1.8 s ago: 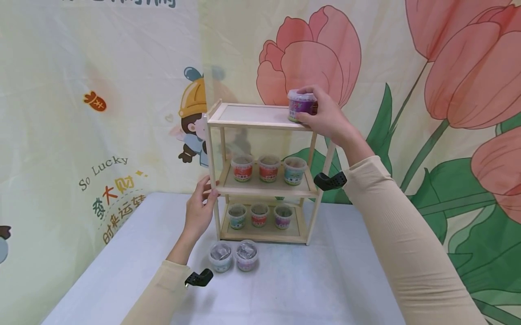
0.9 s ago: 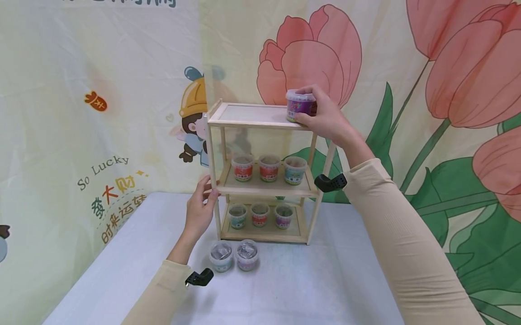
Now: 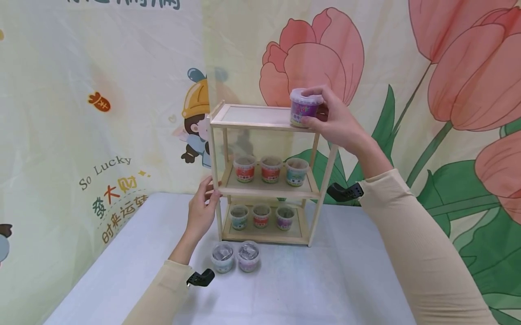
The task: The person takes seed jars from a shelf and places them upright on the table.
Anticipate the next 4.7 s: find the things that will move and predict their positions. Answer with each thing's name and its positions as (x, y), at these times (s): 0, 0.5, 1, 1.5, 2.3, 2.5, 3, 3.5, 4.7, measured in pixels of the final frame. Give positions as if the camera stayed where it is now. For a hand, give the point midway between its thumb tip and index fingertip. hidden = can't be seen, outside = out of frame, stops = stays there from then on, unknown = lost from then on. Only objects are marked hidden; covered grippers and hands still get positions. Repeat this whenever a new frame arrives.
purple-label seed jar: (305, 108) (307, 112) (313, 123) (314, 147) (305, 188) (303, 196) (298, 214) (291, 229) (279, 251)
right hand: (302, 106) (304, 114) (311, 124) (312, 150) (304, 193) (302, 201) (296, 220) (290, 236) (277, 257)

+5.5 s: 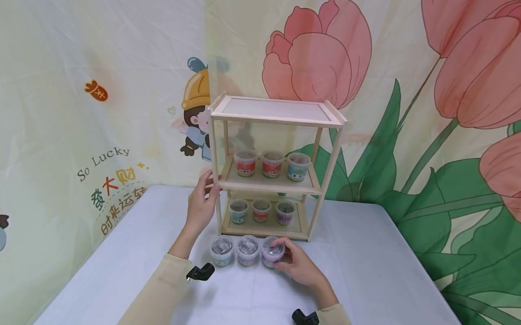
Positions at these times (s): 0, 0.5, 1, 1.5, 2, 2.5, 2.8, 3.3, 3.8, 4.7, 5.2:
right hand: (270, 258) (269, 257) (271, 256) (277, 225) (259, 183) (246, 171) (243, 167) (238, 163) (235, 163) (233, 166) (231, 169)

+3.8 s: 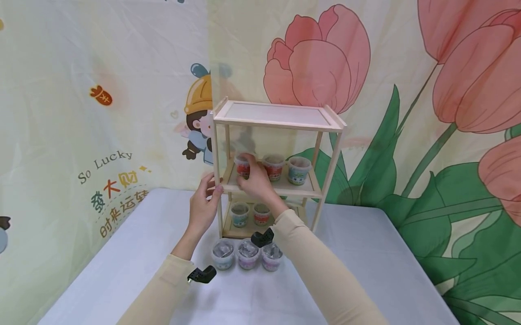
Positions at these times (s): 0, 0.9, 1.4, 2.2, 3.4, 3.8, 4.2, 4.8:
red-label seed jar: (244, 166) (241, 170) (240, 171) (240, 175) (256, 180) (265, 183) (279, 191) (295, 207)
right hand: (237, 166) (234, 169) (233, 171) (233, 176) (249, 183) (258, 186) (274, 195) (289, 211)

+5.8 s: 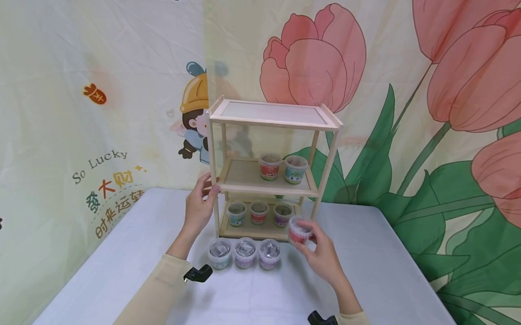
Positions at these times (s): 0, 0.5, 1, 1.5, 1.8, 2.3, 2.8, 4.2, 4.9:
red-label seed jar: (300, 231) (301, 240) (298, 249) (296, 255) stops
right hand: (295, 235) (295, 244) (293, 253) (290, 259) (291, 260) (290, 260) (290, 261) (278, 180) (270, 171)

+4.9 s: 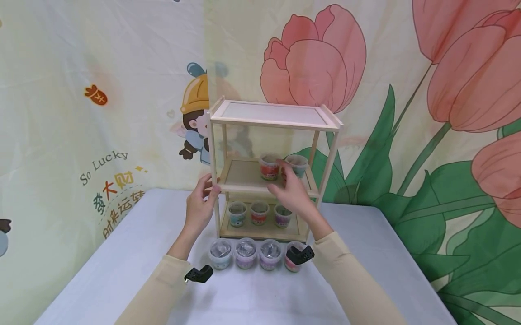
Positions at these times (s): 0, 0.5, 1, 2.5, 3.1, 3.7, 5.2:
red-label seed jar: (269, 167) (271, 168) (269, 168) (267, 171) (273, 174) (279, 177) (307, 196)
right hand: (271, 172) (267, 168) (265, 167) (262, 170) (267, 175) (274, 181) (304, 201)

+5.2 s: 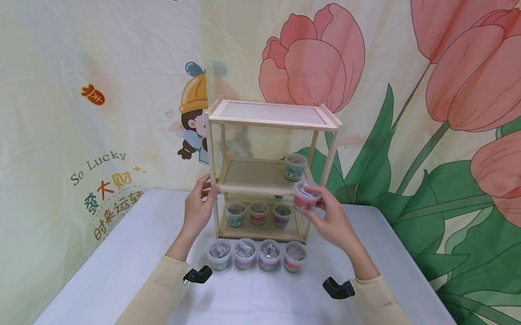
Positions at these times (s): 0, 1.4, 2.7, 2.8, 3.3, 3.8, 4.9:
red-label seed jar: (306, 196) (326, 232) (325, 250) (324, 252) (321, 257) stops
right hand: (303, 201) (322, 235) (322, 255) (321, 257) (317, 261) (317, 262) (315, 203)

